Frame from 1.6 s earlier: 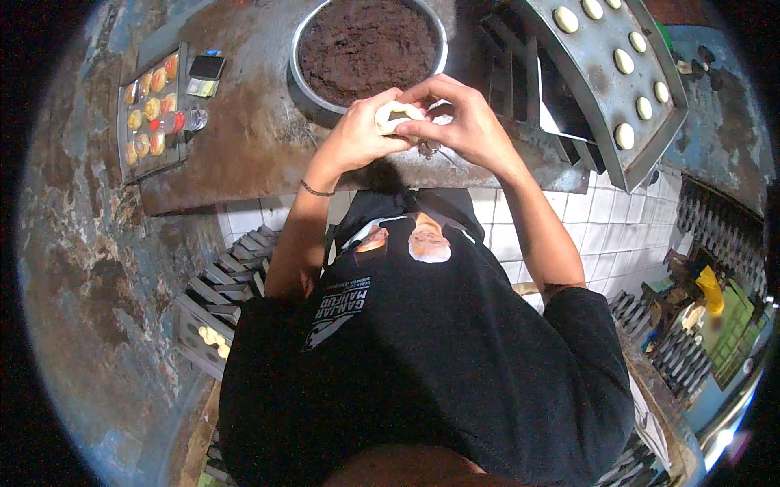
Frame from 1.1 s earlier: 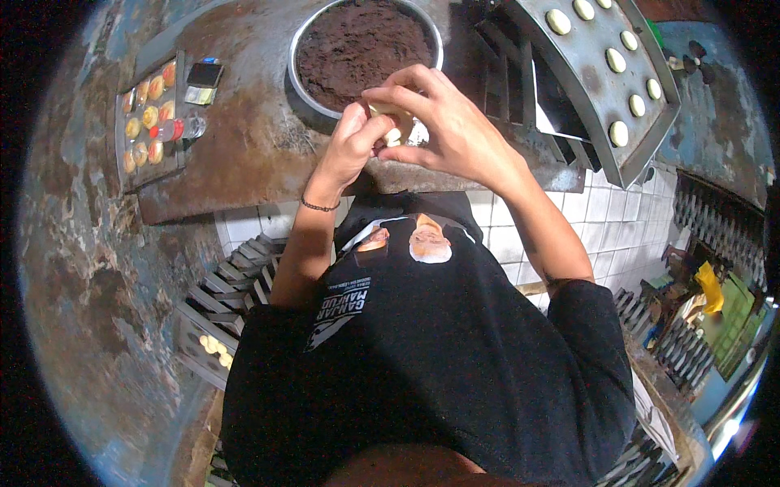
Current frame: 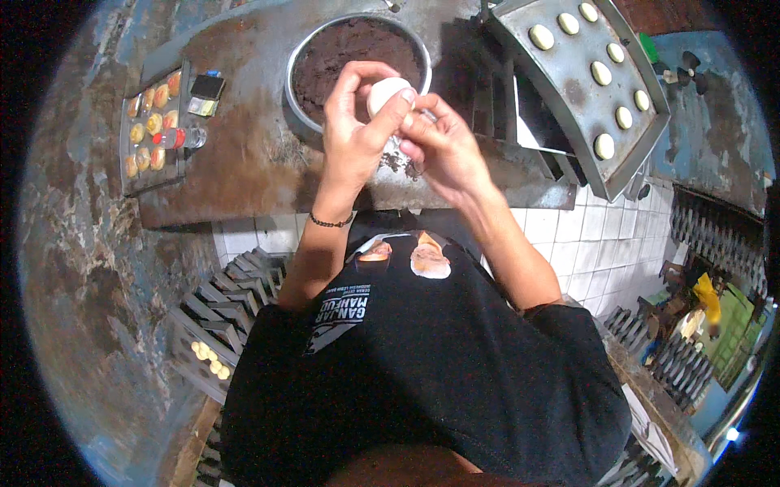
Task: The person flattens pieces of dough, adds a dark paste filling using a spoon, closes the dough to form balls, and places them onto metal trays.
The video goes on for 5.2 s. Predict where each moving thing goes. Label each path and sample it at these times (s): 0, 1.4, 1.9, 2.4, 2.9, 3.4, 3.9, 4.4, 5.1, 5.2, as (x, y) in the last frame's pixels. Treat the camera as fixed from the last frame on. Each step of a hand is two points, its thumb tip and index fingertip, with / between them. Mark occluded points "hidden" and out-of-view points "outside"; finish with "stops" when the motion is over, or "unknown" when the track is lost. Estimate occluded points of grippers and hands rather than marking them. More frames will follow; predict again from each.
pale dough piece: (390, 97) (567, 93) (573, 95) (573, 95) (573, 95) (642, 130) (635, 157) (601, 139) (645, 149) (645, 149)
metal tray with spaced dough balls: (585, 85) (585, 85) (585, 85) (585, 85) (592, 76) (662, 130) (650, 157) (614, 132) (643, 144) (643, 144)
pale dough piece: hidden hidden hidden hidden hidden hidden (595, 114) (595, 114) (581, 104) (584, 107)
left hand: (408, 93)/(392, 76) (553, 79)/(536, 43) (541, 109)/(523, 99) (541, 113)/(518, 94) (560, 113)/(553, 106) (629, 142)/(627, 140) (654, 152)/(646, 121) (617, 145)/(600, 114) (560, 123)/(547, 98) (557, 119)/(546, 97)
right hand: (406, 118)/(404, 104) (557, 106)/(566, 72) (567, 75)/(567, 55) (580, 65)/(590, 51) (641, 71)/(643, 64) (662, 210)/(659, 202) (649, 211)/(651, 207) (627, 178)/(626, 175) (582, 116)/(582, 112) (586, 116)/(585, 110)

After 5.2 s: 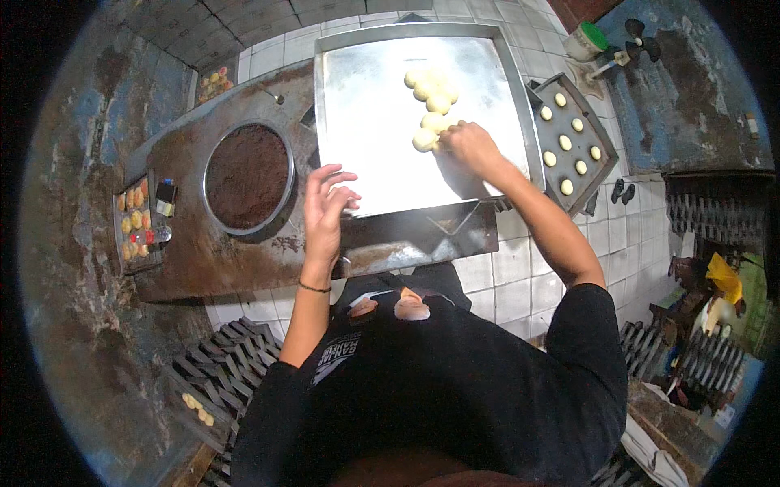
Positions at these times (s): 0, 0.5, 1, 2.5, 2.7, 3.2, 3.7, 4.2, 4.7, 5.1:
pale dough piece: (442, 140) (350, 183) (284, 255) (202, 247) (197, 245) (200, 242) (208, 241) (233, 257) (215, 266) (192, 269)
small metal spoon: hidden hidden hidden (291, 217) (281, 221) (252, 223) (235, 234) hidden hidden hidden
left hand: (347, 186)/(340, 167) (320, 153)/(351, 172) (286, 239)/(284, 220) (209, 251)/(208, 243) (208, 245)/(206, 240) (212, 244)/(206, 236) (218, 239)/(209, 232) (247, 265)/(241, 251) (226, 274)/(227, 255) (191, 259)/(199, 250)
right hand: (450, 149)/(449, 142) (346, 190)/(354, 178) (262, 240)/(265, 245) (284, 218)/(280, 215) (278, 220)/(270, 214) (242, 223)/(241, 223) (252, 257)/(217, 242) (266, 267)/(263, 233) (218, 268)/(223, 255) (194, 287)/(174, 263)

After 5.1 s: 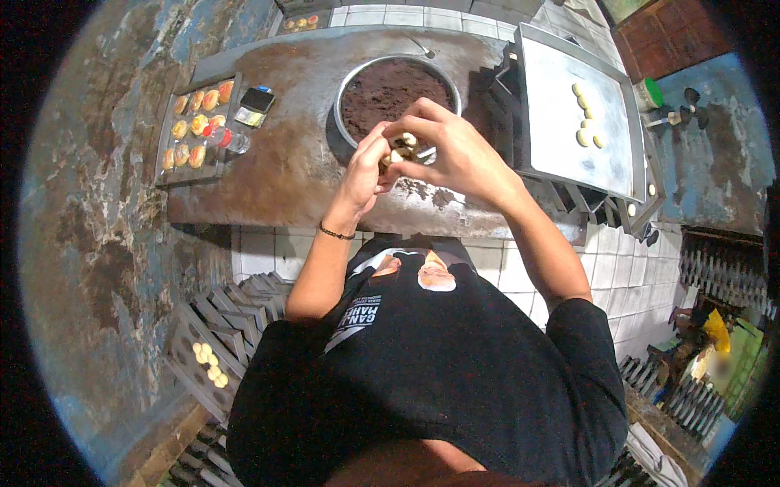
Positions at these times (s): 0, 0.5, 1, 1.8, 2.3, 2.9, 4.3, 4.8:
pale dough piece: (401, 150) (366, 147) (346, 135) (340, 134) (367, 140) (487, 124) (597, 135) (595, 140)
left hand: (389, 142)/(404, 137) (357, 135)/(367, 137) (351, 137)/(356, 122) (335, 136)/(346, 126) (372, 142)/(380, 125) (497, 130)/(493, 114) (622, 147)/(618, 117) (622, 147)/(612, 110)
right hand: (402, 171)/(391, 130) (356, 161)/(360, 127) (354, 137)/(353, 107) (341, 151)/(335, 108) (381, 142)/(378, 122) (503, 133)/(499, 123) (599, 140)/(576, 120) (601, 159)/(592, 149)

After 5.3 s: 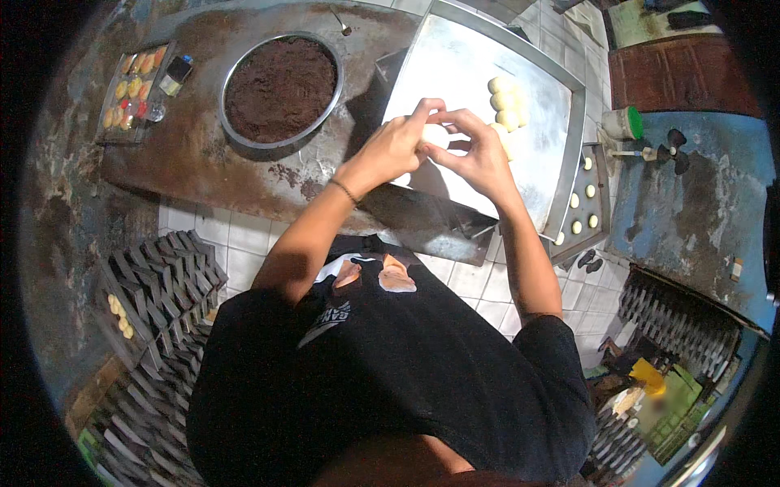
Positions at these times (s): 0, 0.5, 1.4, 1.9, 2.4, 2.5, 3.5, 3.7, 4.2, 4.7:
pale dough piece: (434, 138) (428, 141) (420, 147) stops
pale dough piece: (483, 145) (483, 145) (484, 143) (315, 99) (229, 105) (223, 112) (187, 129) (186, 134) (183, 139) (198, 135)
small metal spoon: hidden hidden hidden hidden hidden hidden (304, 134) (308, 132) (291, 141) (242, 127)
left hand: (433, 155)/(437, 99) (386, 176)/(374, 120) (367, 145)/(361, 113) (302, 60)/(327, 95) (231, 66)/(247, 78) (226, 78)/(247, 85) (208, 129)/(208, 126) (205, 135)/(206, 131) (204, 140)/(203, 138) (219, 140)/(213, 130)
right hand: (429, 151)/(433, 120) (403, 169)/(405, 128) (490, 153)/(484, 140) (323, 110)/(334, 100) (257, 72)/(255, 83) (246, 82)/(243, 95) (310, 137)/(313, 136) (311, 139)/(316, 137) (297, 139)/(302, 131) (262, 130)/(253, 126)

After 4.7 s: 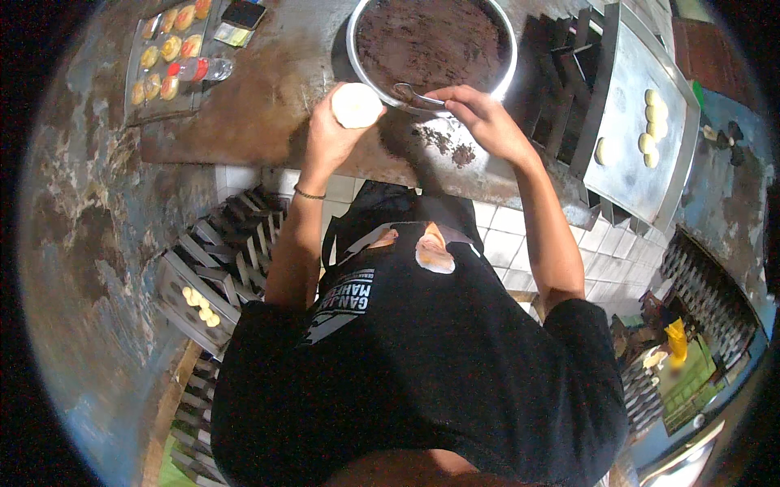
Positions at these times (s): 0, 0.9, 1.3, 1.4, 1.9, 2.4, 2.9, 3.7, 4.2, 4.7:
pale dough piece: (356, 106) (411, 100) (413, 98) (422, 110) (452, 145) (443, 131) (450, 126) (604, 147) (648, 148) (616, 96)
small metal spoon: (419, 97) (438, 114) (477, 159) (474, 163) (476, 168) (477, 173) stops
left hand: (384, 112)/(366, 96) (422, 108)/(419, 87) (425, 110)/(424, 89) (430, 121)/(431, 101) (454, 165)/(461, 134) (444, 134)/(451, 123) (450, 125)/(455, 105) (633, 169)/(633, 136) (645, 152)/(661, 123) (604, 122)/(619, 70)
right hand: (451, 105)/(432, 97) (465, 135)/(453, 129) (486, 170)/(486, 165) (481, 167)/(491, 155) (455, 169)/(465, 133) (450, 161)/(464, 107) (475, 138)/(478, 105) (580, 147)/(587, 114) (650, 181)/(656, 153) (609, 102)/(616, 81)

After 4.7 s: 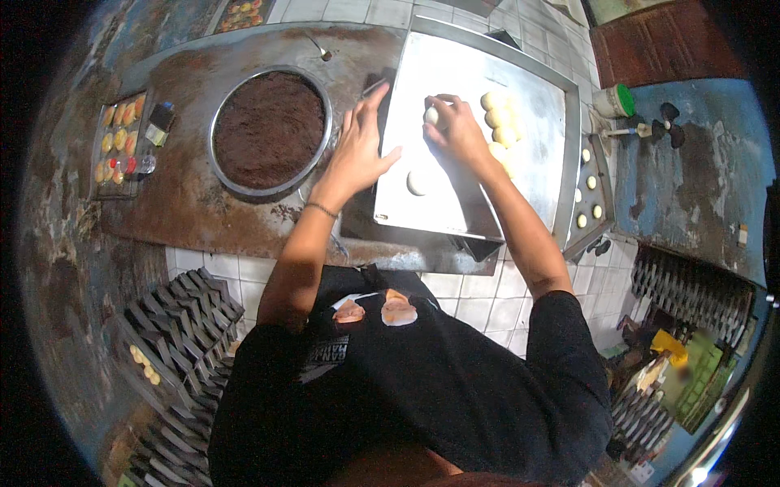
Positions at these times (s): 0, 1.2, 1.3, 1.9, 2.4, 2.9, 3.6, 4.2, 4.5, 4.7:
pale dough piece: (506, 168) (511, 166) (509, 169) (284, 164) (228, 204) (184, 195) (185, 202) (198, 187) (207, 186) (210, 190)
small metal spoon: (338, 245) (338, 245) (338, 245) (338, 245) (338, 245) (330, 223) (299, 164) (210, 190) (252, 193) (332, 238)
left hand: (403, 148)/(388, 86) (391, 166)/(384, 127) (399, 169)/(390, 132) (277, 127)/(317, 158) (271, 213)/(264, 168) (204, 194)/(202, 184) (213, 202)/(210, 195) (227, 193)/(220, 174) (232, 186)/(228, 174) (236, 196)/(234, 183)
right hand: (428, 126)/(437, 100) (508, 172)/(514, 163) (506, 179)/(510, 167) (310, 149)/(315, 150) (242, 154)/(261, 164) (342, 231)/(340, 225) (314, 164)/(319, 164) (246, 208)/(216, 186) (286, 220)/(276, 202) (333, 235)/(341, 229)

